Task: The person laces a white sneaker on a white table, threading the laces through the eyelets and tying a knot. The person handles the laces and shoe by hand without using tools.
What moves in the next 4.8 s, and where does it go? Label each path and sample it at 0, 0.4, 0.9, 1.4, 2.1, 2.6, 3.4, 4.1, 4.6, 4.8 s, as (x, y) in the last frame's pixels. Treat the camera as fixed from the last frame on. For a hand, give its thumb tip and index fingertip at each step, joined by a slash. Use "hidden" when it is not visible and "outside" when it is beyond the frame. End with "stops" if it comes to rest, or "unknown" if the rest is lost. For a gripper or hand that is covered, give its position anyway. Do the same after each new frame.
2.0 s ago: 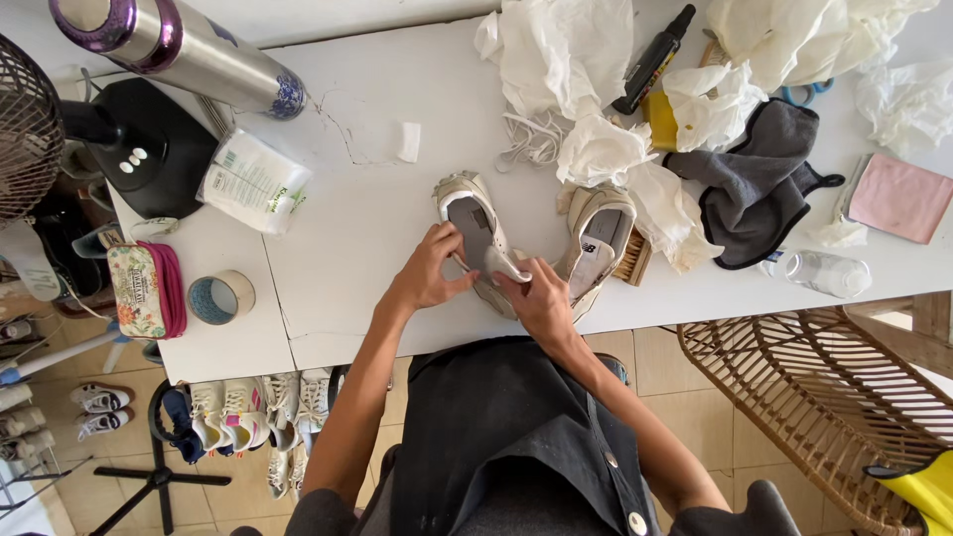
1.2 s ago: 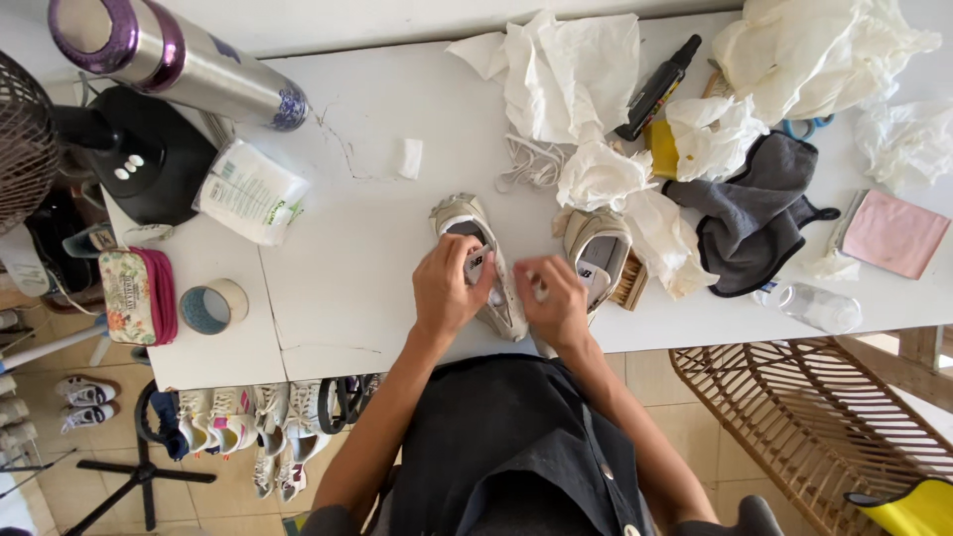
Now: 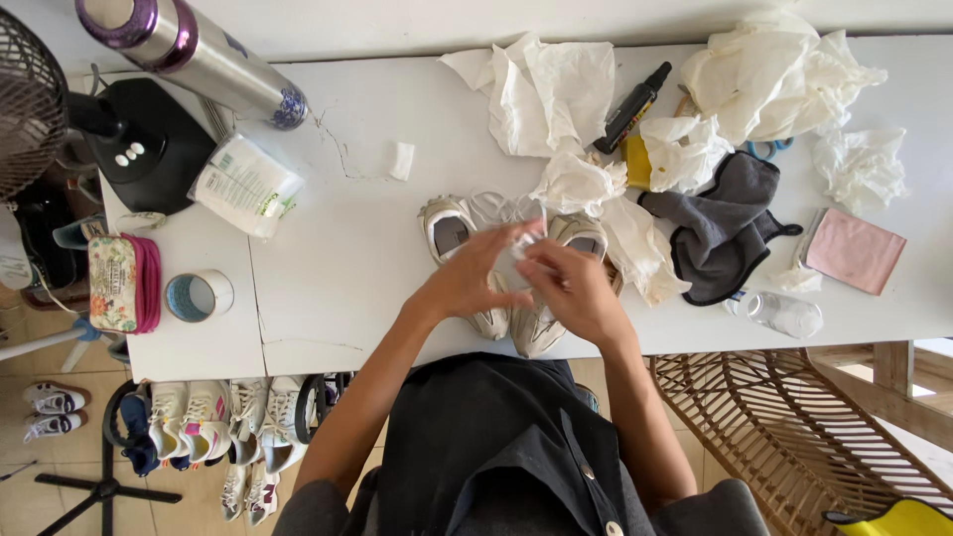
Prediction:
white shoelace: (517, 241) (496, 274) (500, 304) (471, 300) (471, 313) (415, 333) (461, 336) stops
white shoelace: (500, 214) (509, 230) (520, 256) (519, 266) (519, 259) stops
left hand: (540, 305)/(539, 225) (404, 266)/(408, 293) (454, 313)/(467, 320) (417, 290)/(402, 270) (422, 303)/(406, 312) (492, 326)/(488, 324) (485, 301)/(479, 294) stops
right hand: (524, 271)/(522, 261) (571, 291)/(573, 294) (546, 310)/(562, 322) (540, 303)/(528, 302) (543, 312)/(546, 328) (495, 329)/(493, 315) (506, 309)/(505, 309) (503, 318)/(495, 315) (500, 317)/(493, 314) (495, 320)/(487, 316)

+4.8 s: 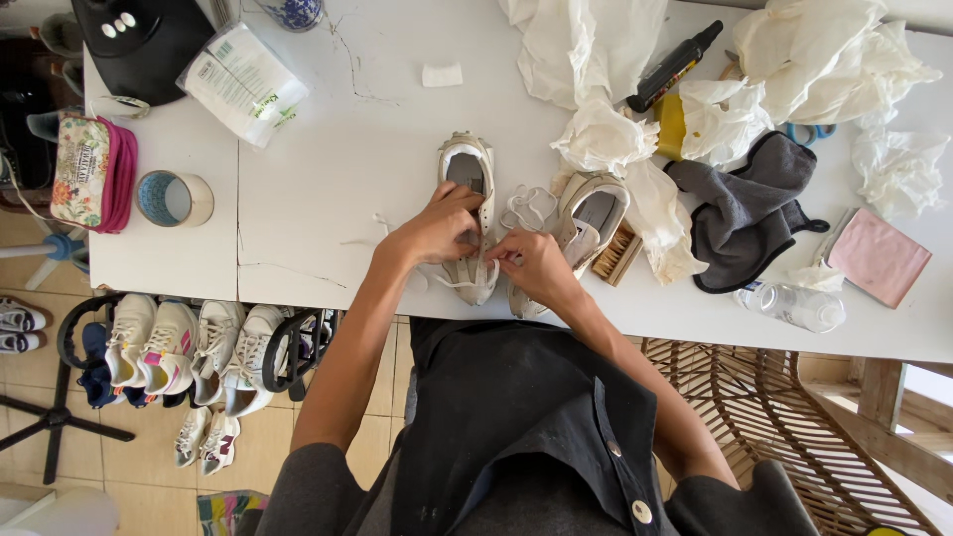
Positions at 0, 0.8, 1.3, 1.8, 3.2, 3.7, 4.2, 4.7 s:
white shoelace: (454, 281) (453, 278) (460, 276) (460, 228) (472, 292) (480, 290) (496, 295) (530, 258)
left hand: (481, 255)/(476, 243) (489, 254)/(480, 245) (490, 239)/(483, 237) (421, 160)/(422, 158) (481, 306)/(470, 323) (459, 308)/(459, 293) (490, 306)/(475, 312) (496, 297)/(484, 310)
right hand: (495, 265)/(486, 260) (502, 248)/(503, 250) (513, 262)/(505, 246) (508, 273)/(508, 251) (490, 296)/(503, 296) (529, 270)/(536, 273) (511, 291)/(530, 290) (487, 288)/(471, 271)

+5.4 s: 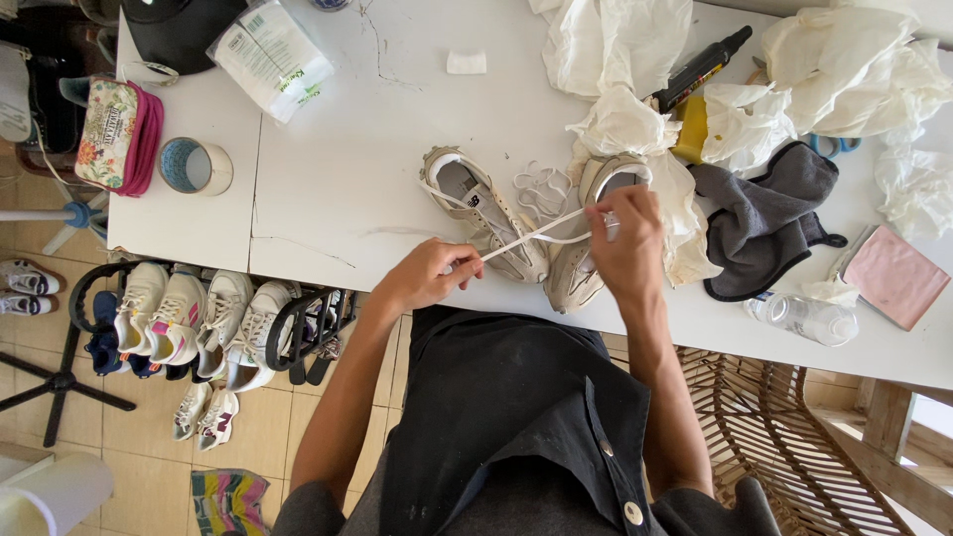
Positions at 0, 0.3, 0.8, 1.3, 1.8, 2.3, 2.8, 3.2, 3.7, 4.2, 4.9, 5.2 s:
white shoelace: (533, 234) (535, 222) (568, 239) (561, 241) (527, 273) (566, 248) (546, 248) (578, 248) (598, 250) (601, 253) (596, 253) (594, 256)
left hand: (480, 267)/(476, 283) (478, 266)/(478, 270) (498, 276)/(480, 268) (510, 279)/(515, 266) (475, 302)/(470, 280) (511, 293)/(505, 306) (495, 280)/(491, 291) (492, 278)/(485, 291) (508, 275)/(500, 284) (482, 264)/(504, 231) (495, 275)/(493, 253) (490, 278)/(489, 261)
right hand: (593, 207)/(597, 215) (609, 207)/(610, 215) (495, 270)/(502, 268) (508, 270)/(504, 273) (542, 275)/(543, 271) (525, 298)/(523, 296) (590, 226)/(598, 219) (506, 279)/(505, 265) (503, 284)/(498, 259) (513, 258)/(516, 256) (508, 267)/(515, 266) (502, 280)/(507, 280)

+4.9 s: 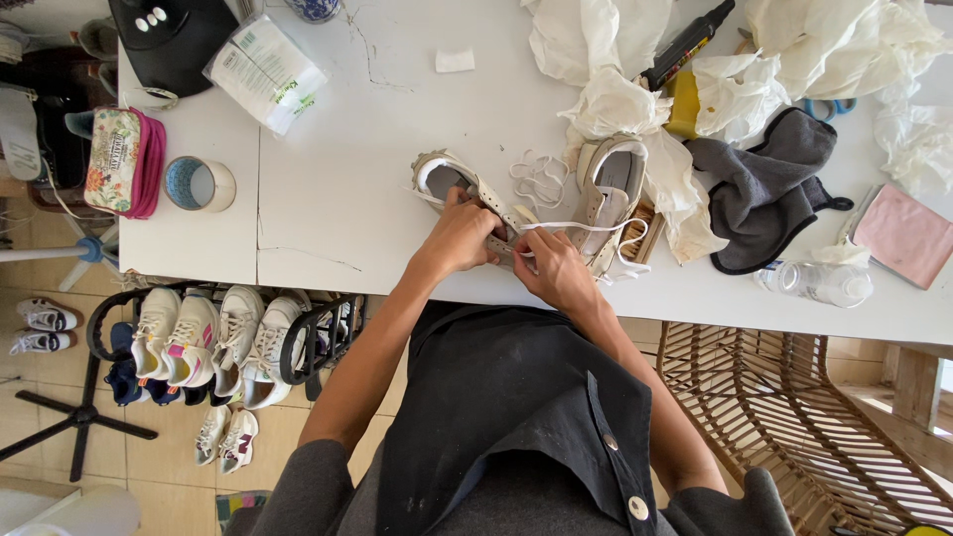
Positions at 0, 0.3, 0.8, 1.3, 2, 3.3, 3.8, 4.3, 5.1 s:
white and beige sneaker: (472, 207) (473, 212) (472, 213) (472, 218) (471, 222) (469, 224) (460, 223) stops
white shoelace: (599, 232) (597, 234) (599, 233) (595, 233) (597, 234) (458, 222) (419, 226) (417, 218) (431, 199)
left hand: (500, 265)/(497, 243) (496, 269)/(494, 252) (502, 275)/(493, 254) (508, 255)/(485, 262) (503, 250)/(491, 256) (350, 193)/(350, 191) (378, 218)/(379, 211) (384, 198)/(385, 191) (407, 198)/(408, 185)
right hand: (513, 254)/(519, 252) (507, 267)/(513, 267) (508, 266)/(513, 262) (503, 268)/(505, 253) (506, 266)/(510, 260) (507, 276)/(511, 256) (439, 231)/(450, 229) (436, 232)/(443, 228) (416, 201)/(418, 190)

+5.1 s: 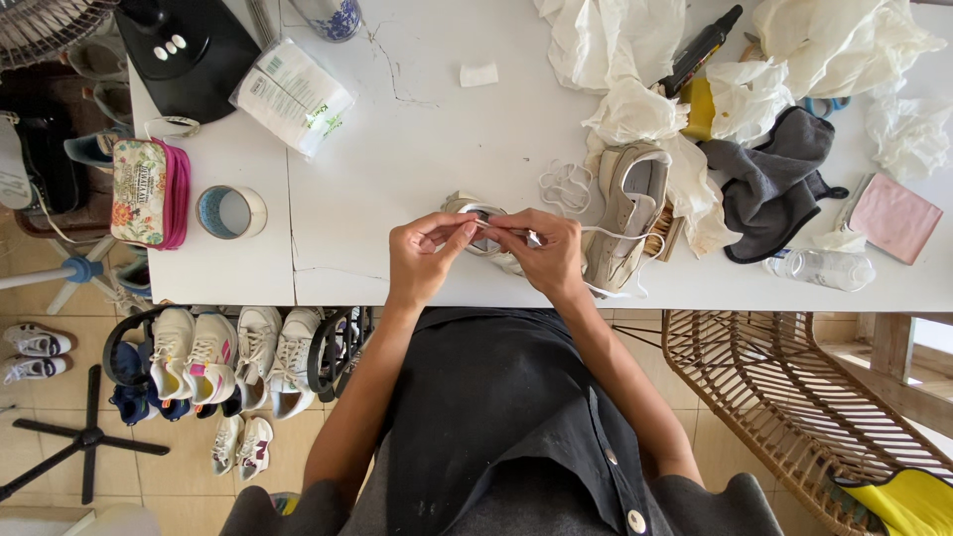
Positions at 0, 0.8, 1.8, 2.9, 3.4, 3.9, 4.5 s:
white shoelace: (499, 228) (495, 231) (422, 221) (525, 236) (507, 237) stops
left hand: (476, 228)/(475, 215) (460, 205)/(458, 204) (336, 196)/(340, 193) (530, 252)/(516, 250) (485, 224)/(481, 232) (507, 240)/(495, 253) (524, 247)/(506, 249)
right hand: (485, 230)/(487, 221) (490, 262)/(511, 201) (535, 280)/(533, 231) (543, 271)/(561, 229) (542, 265)/(556, 231) (539, 250)/(549, 254) (545, 259)/(548, 253)

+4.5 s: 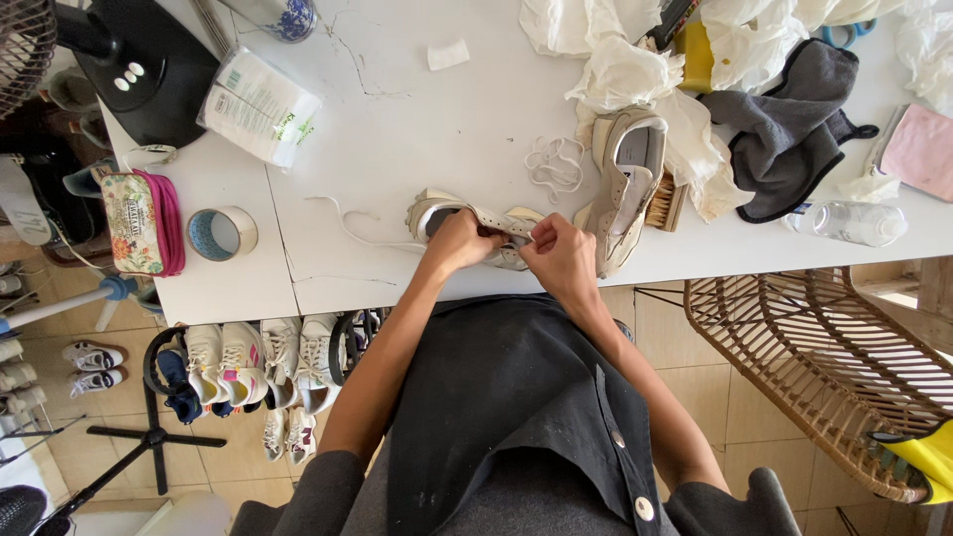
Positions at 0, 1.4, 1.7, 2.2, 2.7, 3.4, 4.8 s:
white and beige sneaker: (482, 231) (485, 235) (465, 223) (454, 224) (454, 224) (461, 234) (450, 340)
white shoelace: (499, 232) (508, 243) (484, 236) (461, 270) (440, 278) (457, 319) (480, 383)
left hand: (510, 240)/(493, 242) (484, 237)/(479, 249) (490, 245)/(479, 247) (463, 317)/(445, 316) (473, 359)/(466, 346) (451, 271)/(451, 262) (409, 376)/(429, 376)
right hand: (533, 249)/(536, 242) (527, 268)/(535, 250) (494, 282)/(516, 227) (492, 260)/(486, 257) (459, 284)/(470, 274) (480, 308)/(477, 307) (501, 403)/(494, 390)

